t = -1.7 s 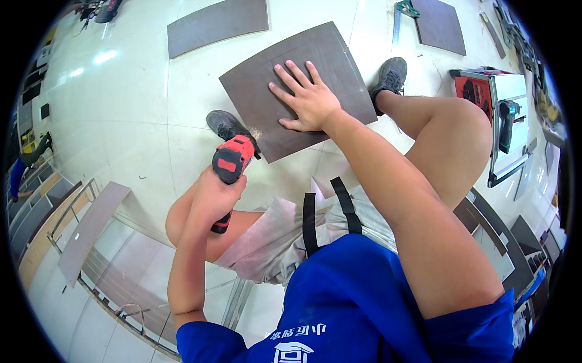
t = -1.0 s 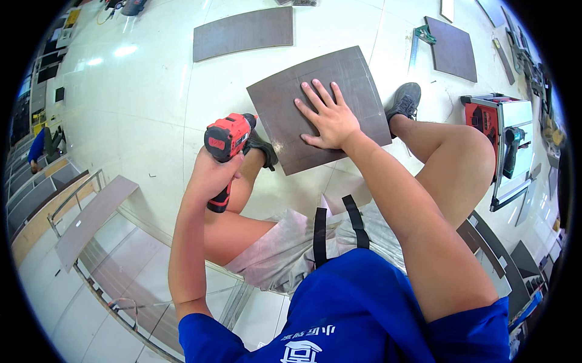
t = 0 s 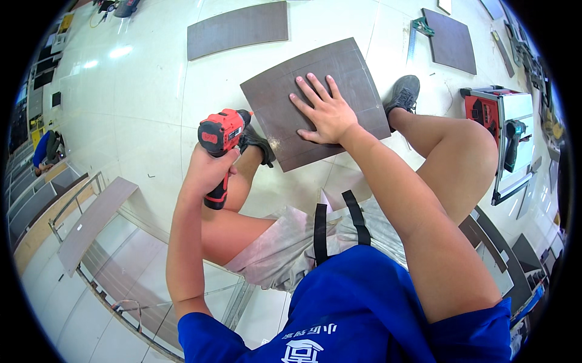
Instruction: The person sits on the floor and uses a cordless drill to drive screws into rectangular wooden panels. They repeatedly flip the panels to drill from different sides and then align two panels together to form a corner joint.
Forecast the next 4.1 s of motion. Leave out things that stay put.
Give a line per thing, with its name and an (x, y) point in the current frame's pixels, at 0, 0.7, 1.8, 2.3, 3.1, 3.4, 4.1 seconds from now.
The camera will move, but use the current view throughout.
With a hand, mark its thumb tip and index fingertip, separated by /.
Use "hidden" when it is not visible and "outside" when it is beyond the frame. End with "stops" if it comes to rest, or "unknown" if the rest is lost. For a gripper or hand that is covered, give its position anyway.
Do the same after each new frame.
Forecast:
red and black cordless drill: (222, 140) (223, 128) (225, 125) (227, 125) (228, 123) (216, 132) (150, 151)
left hand: (236, 151)/(234, 146) (230, 144)/(229, 139) (230, 142)/(230, 139) (233, 141)/(232, 139) (240, 141)/(237, 137) (227, 148)/(224, 140) (162, 140)/(164, 133)

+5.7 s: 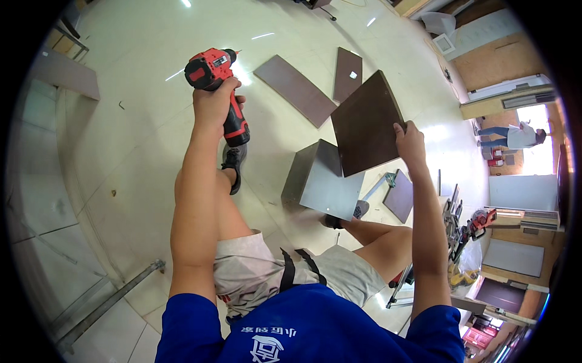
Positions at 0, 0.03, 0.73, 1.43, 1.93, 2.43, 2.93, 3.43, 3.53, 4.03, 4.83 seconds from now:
red and black cordless drill: (216, 78) (217, 78) (225, 77) (240, 77) (252, 81) (256, 78) (249, 80) (255, 85) (264, 85) (285, 82) hidden
squarish brown wooden panel with drill holes: (368, 123) (371, 124) (363, 172) (338, 182) (345, 182) (377, 152) (346, 183) (331, 186) (336, 185) (342, 187) (342, 187)
left hand: (237, 79)/(234, 78) (238, 79)/(235, 79) (244, 80)/(240, 78) (253, 83)/(249, 80) (267, 87)/(263, 85) (269, 87)/(265, 85) (261, 89)/(257, 87) (266, 94)/(262, 93) (276, 96)/(271, 95) (300, 90)/(296, 85) (200, 181)/(192, 176)
right hand: (396, 122)/(404, 128) (397, 124)/(405, 130) (391, 198)/(383, 199) (360, 211)/(356, 210) (359, 213)/(362, 194) (395, 184)/(400, 176) (377, 189)/(369, 189) (363, 186)/(360, 190) (367, 187)/(371, 188) (400, 254)/(410, 244) (395, 284)/(387, 275)

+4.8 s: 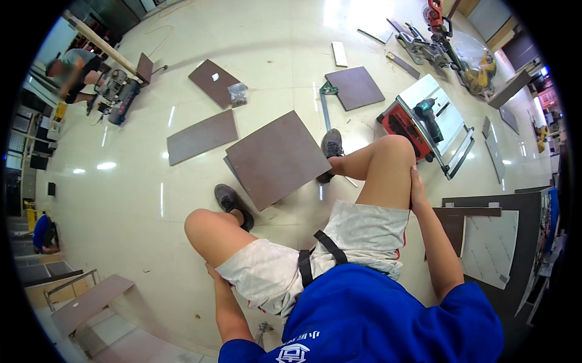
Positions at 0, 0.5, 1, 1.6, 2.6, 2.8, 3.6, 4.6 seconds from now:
left hand: (222, 256)/(216, 258) (240, 250)/(234, 252) (244, 249)/(237, 251) (198, 210)/(191, 205) (244, 180)/(226, 159) (247, 181)/(227, 156) (187, 191)/(177, 184) (233, 252)/(226, 253)
right hand: (413, 166)/(402, 164) (419, 155)/(412, 150) (420, 144)/(410, 142) (353, 125)/(354, 114) (295, 143)/(304, 138) (293, 143)/(301, 138) (333, 72)/(330, 68) (356, 100)/(353, 91)

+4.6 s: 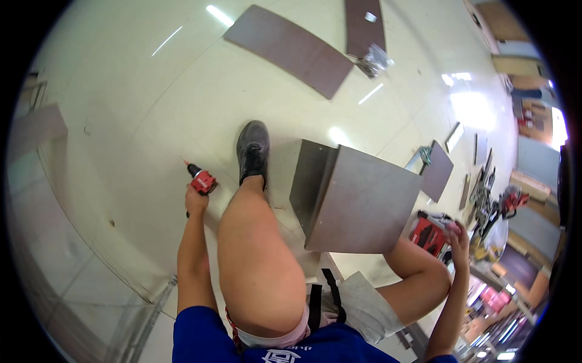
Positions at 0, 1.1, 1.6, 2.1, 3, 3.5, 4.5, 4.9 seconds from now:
red and black cordless drill: (202, 183) (293, 205) (293, 204) (303, 225) (305, 197) (312, 183) (301, 181) (302, 179)
squarish brown wooden panel with drill holes: (366, 201) (361, 196) (358, 197) (355, 197) hidden hidden (359, 196) (359, 196)
left hand: (205, 192)/(195, 186) (298, 228)/(300, 220) (297, 227)/(295, 221) (300, 250)/(297, 215) (294, 224)/(296, 206) (300, 208)/(296, 194) (286, 205)/(289, 187) (287, 204)/(292, 187)
right hand: (452, 231)/(455, 218) (331, 218)/(348, 180) unknown

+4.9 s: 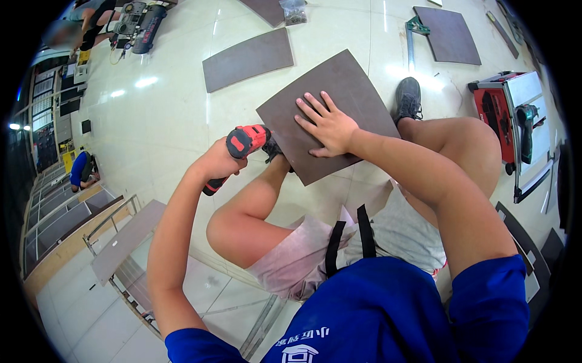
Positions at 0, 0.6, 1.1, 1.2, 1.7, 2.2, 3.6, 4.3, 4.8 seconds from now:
red and black cordless drill: (245, 143) (246, 144) (246, 144) (245, 143) (246, 143) (246, 143) (248, 143) (228, 180) (265, 190)
left hand: (243, 162)/(246, 151) (246, 161)/(247, 151) (246, 161)/(248, 151) (246, 161)/(248, 151) (246, 160)/(249, 150) (247, 160)/(248, 151) (248, 160)/(250, 152) (241, 194)/(238, 185) (275, 201)/(273, 197)

